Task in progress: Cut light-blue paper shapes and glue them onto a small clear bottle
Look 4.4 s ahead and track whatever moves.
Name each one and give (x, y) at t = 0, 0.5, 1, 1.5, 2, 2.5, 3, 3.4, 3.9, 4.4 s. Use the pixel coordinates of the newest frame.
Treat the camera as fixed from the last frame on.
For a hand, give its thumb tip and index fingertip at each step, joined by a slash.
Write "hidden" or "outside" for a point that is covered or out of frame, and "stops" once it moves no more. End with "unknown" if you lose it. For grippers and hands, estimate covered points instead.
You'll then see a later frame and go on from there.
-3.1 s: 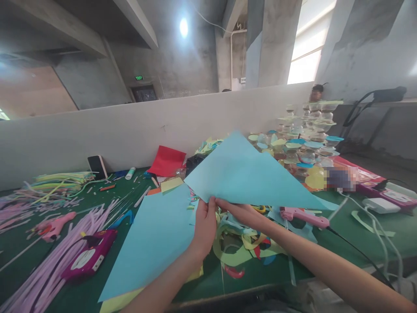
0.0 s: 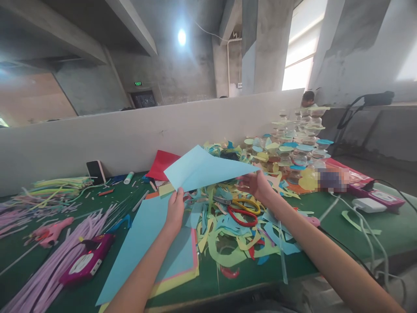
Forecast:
light-blue paper sheet: (203, 170) (203, 171) (199, 170) (208, 181) (208, 180) (206, 179) (205, 181) (207, 182) stops
left hand: (181, 189)/(183, 187) (181, 188)/(184, 185) (179, 184)/(179, 188) (180, 186)/(184, 189) (183, 184)/(186, 188) (199, 191)/(200, 188) (206, 197)/(207, 192) (207, 196)/(208, 195) (207, 197)/(206, 194) (200, 192)/(202, 194)
right hand: (251, 165)/(241, 175) (248, 170)/(240, 175) (243, 171)/(238, 176) (232, 184)/(230, 189) (229, 187)/(238, 198) (223, 197)/(234, 206) (221, 195)/(224, 208) (220, 194)/(223, 206) (221, 192)/(223, 205) (223, 192)/(228, 205)

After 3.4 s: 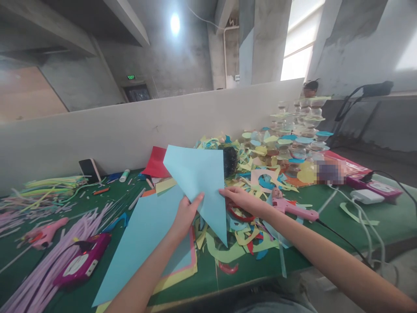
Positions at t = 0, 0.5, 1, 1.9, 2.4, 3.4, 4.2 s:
light-blue paper sheet: (203, 178) (203, 180) (205, 178) (205, 185) (204, 187) (208, 178) (206, 171)
left hand: (204, 193)/(205, 191) (204, 194)/(204, 190) (196, 189)/(199, 191) (187, 186)/(190, 189) (179, 185)/(179, 187) (210, 195)/(213, 198) (208, 194)/(210, 199)
right hand: (218, 190)/(221, 202) (218, 189)/(220, 201) (220, 189)/(226, 202) (221, 192)/(231, 202) (221, 194)/(233, 202) (222, 186)/(228, 198) (222, 186)/(232, 197)

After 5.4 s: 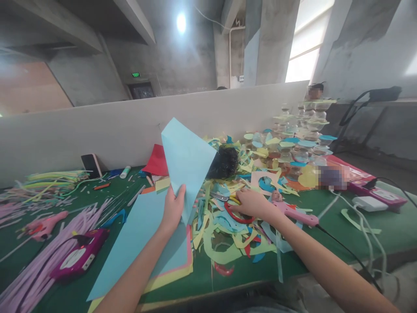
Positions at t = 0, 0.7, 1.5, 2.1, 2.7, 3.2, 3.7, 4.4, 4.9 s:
light-blue paper sheet: (186, 163) (174, 160) (193, 160) (194, 161) (199, 163) (203, 164) (205, 166) (207, 172) (208, 177)
red and yellow scissors: (233, 204) (229, 183) (228, 188) (228, 188) stops
left hand: (186, 185)/(182, 178) (175, 183)/(173, 182) (185, 184)/(184, 191) (186, 185)/(185, 192) (189, 186)/(187, 192) (191, 188)/(189, 192) (194, 190)/(192, 194) (196, 192)/(194, 198) (200, 196)/(198, 200)
right hand: (230, 206)/(239, 203) (225, 193)/(232, 189) (223, 192)/(233, 197) unknown

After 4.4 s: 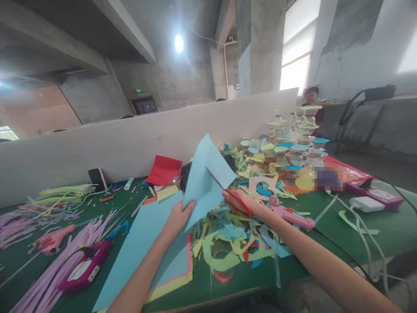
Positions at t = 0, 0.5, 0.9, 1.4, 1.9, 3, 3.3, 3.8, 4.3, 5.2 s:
light-blue paper sheet: (205, 180) (207, 185) (207, 188) (207, 192) (209, 198) (209, 210) (208, 210) (209, 216) (211, 222) (191, 204)
left hand: (195, 200)/(194, 206) (199, 204)/(198, 208) (196, 200)/(189, 212) (199, 203)/(190, 215) (203, 206)/(197, 216) (204, 207)/(195, 220) (200, 202)/(203, 205) (205, 206)/(202, 217) (207, 208)/(209, 216) (182, 193)/(189, 196)

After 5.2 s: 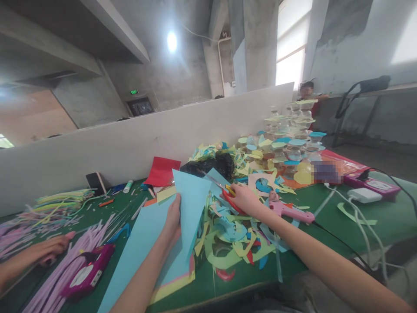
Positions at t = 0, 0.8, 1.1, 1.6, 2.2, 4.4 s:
light-blue paper sheet: (191, 204) (198, 205) (202, 206) (219, 206) (204, 182) (208, 184)
red and yellow scissors: (226, 192) (229, 210) stops
left hand: (181, 193)/(189, 196) (182, 194)/(193, 197) (188, 196)/(196, 199) (215, 208)/(199, 187) (186, 188)/(185, 184) (191, 193)/(191, 189)
right hand: (222, 194)/(232, 198) (221, 191)/(215, 196) (221, 187)/(215, 201) (221, 191)/(227, 194) (227, 183)/(231, 188) (227, 188)/(225, 171)

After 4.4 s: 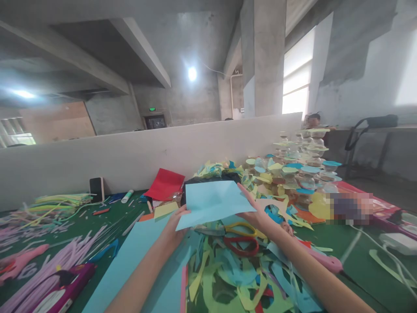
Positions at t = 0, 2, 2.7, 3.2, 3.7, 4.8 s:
light-blue paper sheet: (214, 203) (216, 200) (215, 197) (214, 194) (217, 196) (217, 207)
left hand: (194, 212)/(195, 206) (194, 205)/(193, 204) (192, 201)/(191, 196) (188, 199)/(189, 191) (195, 204)/(191, 201) (200, 209)/(197, 198)
right hand: (235, 210)/(233, 191) (239, 195)/(237, 205) (238, 198)/(237, 210) (236, 200)/(238, 211) unknown

